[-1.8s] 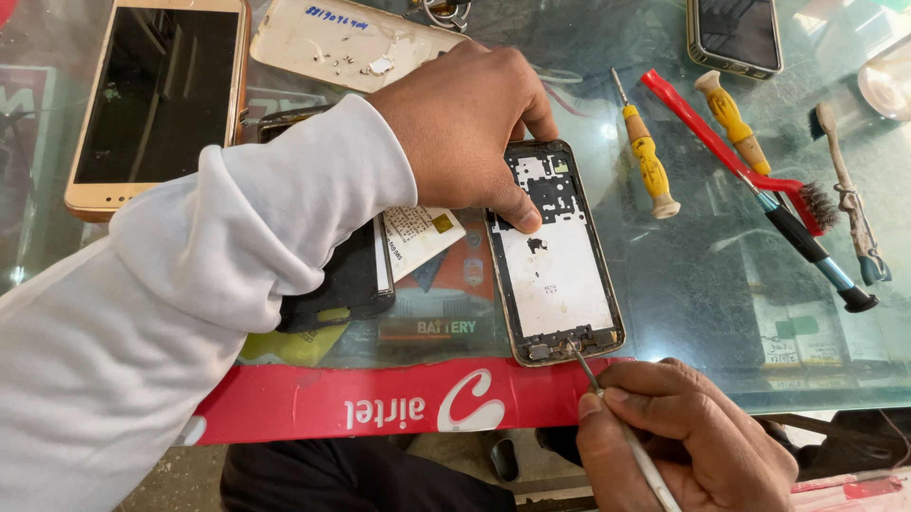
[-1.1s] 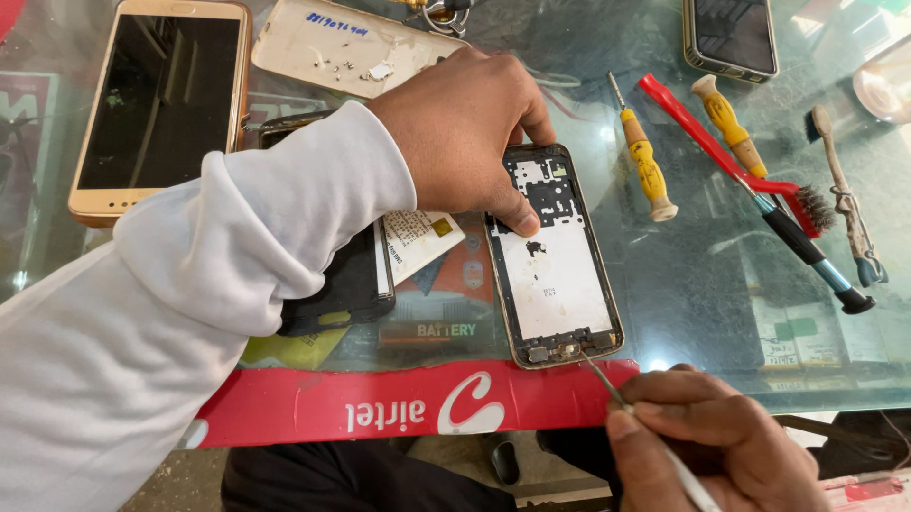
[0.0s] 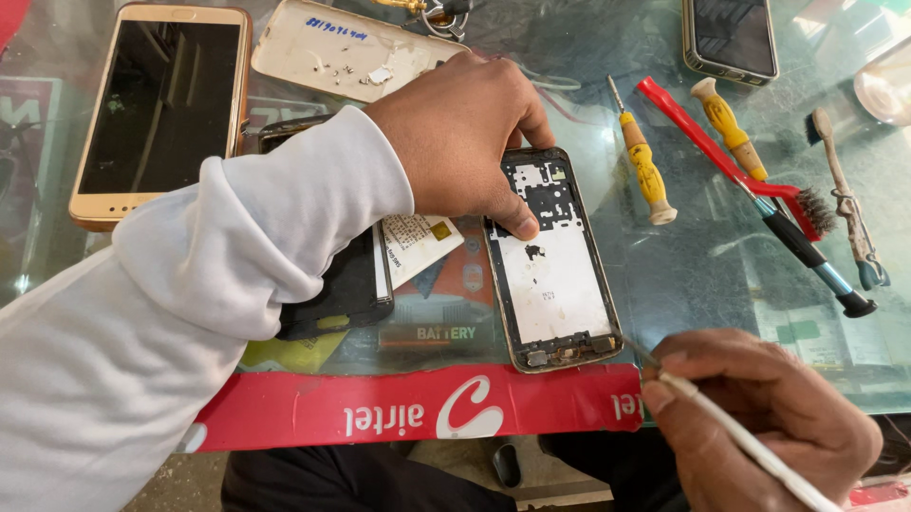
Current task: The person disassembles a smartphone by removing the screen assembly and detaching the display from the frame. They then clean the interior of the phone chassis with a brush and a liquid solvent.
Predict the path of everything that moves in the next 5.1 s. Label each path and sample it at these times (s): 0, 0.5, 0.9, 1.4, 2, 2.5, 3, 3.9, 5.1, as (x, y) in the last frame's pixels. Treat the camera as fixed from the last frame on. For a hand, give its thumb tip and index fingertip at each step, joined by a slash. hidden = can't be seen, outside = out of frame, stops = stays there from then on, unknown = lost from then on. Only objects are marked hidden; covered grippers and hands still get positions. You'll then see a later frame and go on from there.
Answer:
white precision screwdriver with black cap: (746, 444) (752, 395) (774, 382) (757, 354) (757, 376) (729, 405) (758, 416) (754, 415) (713, 431)
left hand: (518, 234)/(538, 150) (515, 231)/(533, 150) (511, 228)/(528, 146) (518, 214)/(534, 136) (518, 221)/(534, 139) (519, 228)/(530, 148) stops
right hand: (652, 378)/(666, 367) (671, 381)/(647, 356) (689, 359)/(675, 337) (671, 335)/(662, 323) (643, 352)/(634, 343) (645, 375)/(631, 344) (685, 388)/(672, 375) (665, 376)/(667, 375) (628, 376)/(640, 378)

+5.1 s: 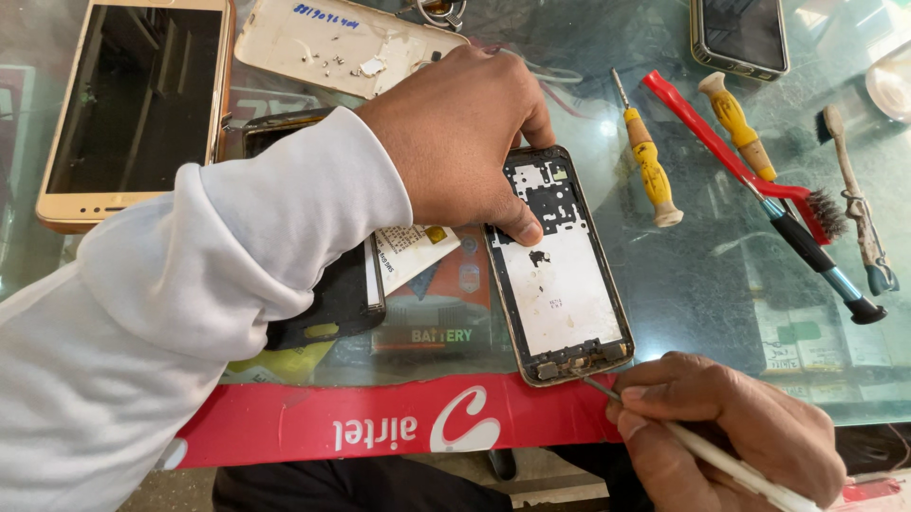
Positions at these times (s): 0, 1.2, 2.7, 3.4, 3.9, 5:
white precision screwdriver with black cap: (719, 459) (644, 487) outside outside (758, 65) (711, 99)
opened smartphone chassis: (557, 266) (551, 273) (533, 281) stops
left hand: (520, 241)/(534, 158) (522, 245)/(539, 158) (468, 172)/(508, 170) (491, 162)/(524, 146) (525, 144)/(526, 121) (534, 160)/(542, 139)
right hand: (630, 397)/(643, 399) (586, 433)/(614, 420) (716, 490)/(692, 474) (843, 247)/(800, 233) (681, 61)/(669, 44) (635, 125)/(627, 132)

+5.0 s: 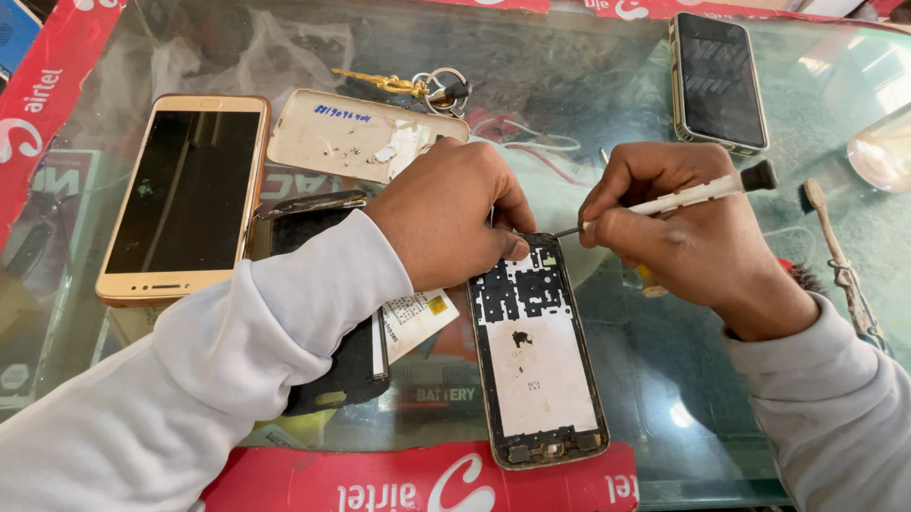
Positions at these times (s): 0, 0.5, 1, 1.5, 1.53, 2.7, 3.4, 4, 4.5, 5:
white precision screwdriver with black cap: (669, 202) (665, 203) (664, 207) (665, 205) (665, 205) (668, 202) (649, 213) (618, 234) (647, 220) (668, 203)
left hand: (515, 251)/(523, 231) (514, 250)/(520, 231) (514, 251)/(521, 234) (513, 251)/(522, 234) (513, 251)/(522, 234) (498, 259)/(524, 219) (476, 275)/(520, 235) stops
right hand: (605, 220)/(598, 226) (600, 219)/(593, 224) (600, 221)/(590, 227) (600, 222)/(592, 230) (600, 222)/(592, 231) (598, 217)/(594, 223) (573, 231)/(576, 229) (554, 247)/(551, 238) (570, 235)/(573, 230) (592, 212)/(588, 209)

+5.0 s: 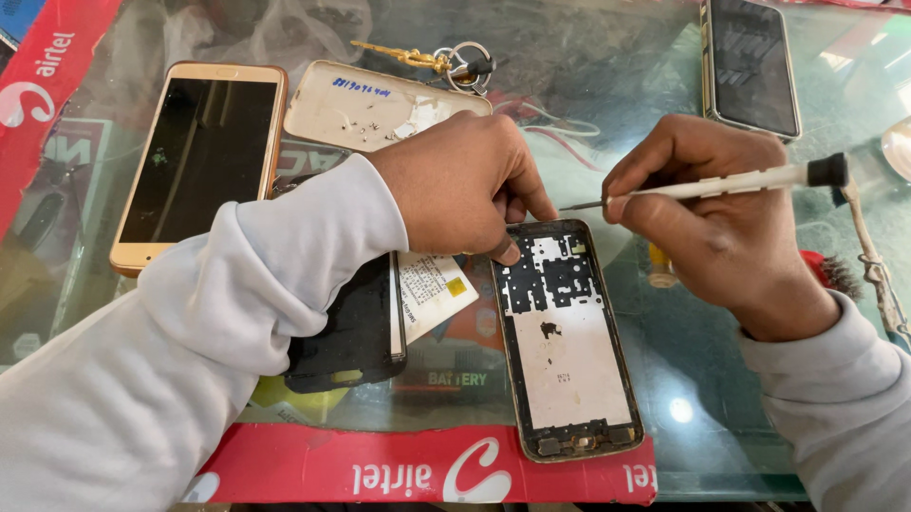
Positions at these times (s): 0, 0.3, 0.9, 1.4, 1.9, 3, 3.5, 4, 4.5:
white precision screwdriver with black cap: (707, 188) (738, 172) (762, 165) (786, 149) (778, 148) (776, 160) (772, 160) (778, 164) (831, 178)
left hand: (502, 261)/(550, 221) (507, 260)/(548, 219) (501, 289)/(557, 215) (521, 294)/(557, 214) (525, 285)/(555, 216) (545, 190)/(529, 217) (549, 207)/(515, 207) (554, 181)/(541, 193) (554, 200)/(547, 205)
right hand: (625, 196)/(621, 193) (651, 173)/(649, 171) (669, 156)/(669, 158) (693, 121)/(684, 127) (686, 116)/(674, 118) (686, 131)/(674, 129) (687, 132)/(670, 130) (693, 132)/(676, 130) (730, 138)/(719, 148)

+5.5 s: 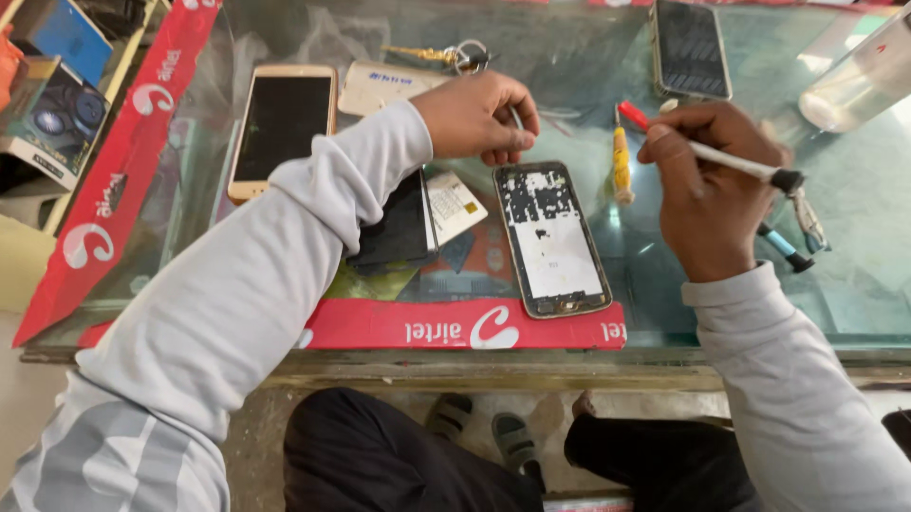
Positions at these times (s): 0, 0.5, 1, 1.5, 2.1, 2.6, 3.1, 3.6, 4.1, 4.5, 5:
white precision screwdriver with black cap: (723, 158) (683, 175) (659, 197) (590, 207) (571, 204) (561, 204) (575, 196) (570, 199) (572, 197) (557, 205) (572, 198)
opened smartphone chassis: (551, 238) (551, 238) (561, 258) (558, 271) (557, 268) stops
left hand: (561, 142)/(559, 136) (534, 145)/(539, 131) (500, 147)/(519, 134) (497, 159)/(532, 151) (468, 182)/(538, 142) (465, 181)/(533, 153) (464, 180)/(533, 156) stops
right hand: (666, 125)/(661, 130) (634, 150)/(633, 147) (606, 178)/(613, 171) (555, 194)/(563, 186) (546, 198)/(552, 184) stops

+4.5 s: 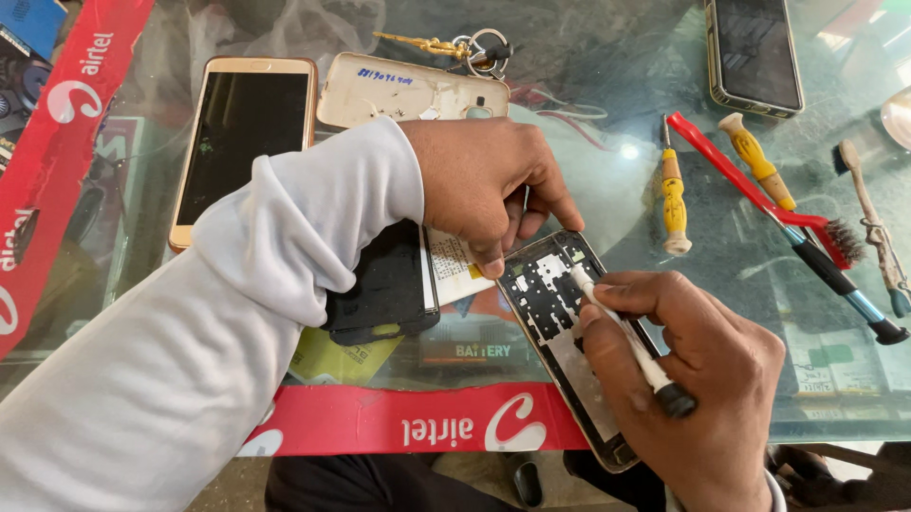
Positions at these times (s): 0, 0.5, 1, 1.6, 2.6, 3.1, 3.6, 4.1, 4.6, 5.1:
white precision screwdriver with black cap: (626, 333) (649, 323) (626, 333) (652, 315) (632, 326) (633, 325) (638, 328) (644, 323) (622, 347) (621, 339)
left hand: (484, 272)/(572, 233) (483, 265)/(573, 235) (484, 262)/(572, 235) (489, 265)/(573, 233) (487, 264)/(567, 236) (486, 267)/(566, 236) (493, 265)/(576, 237) stops
right hand: (603, 310)/(615, 297) (612, 307)/(618, 293) (599, 312)/(606, 299) (616, 297)/(618, 290) (606, 296)/(616, 288) (606, 303)/(617, 291) (607, 303)/(615, 292) (616, 301)/(628, 291) (585, 328)/(596, 313) (602, 315)/(605, 304)

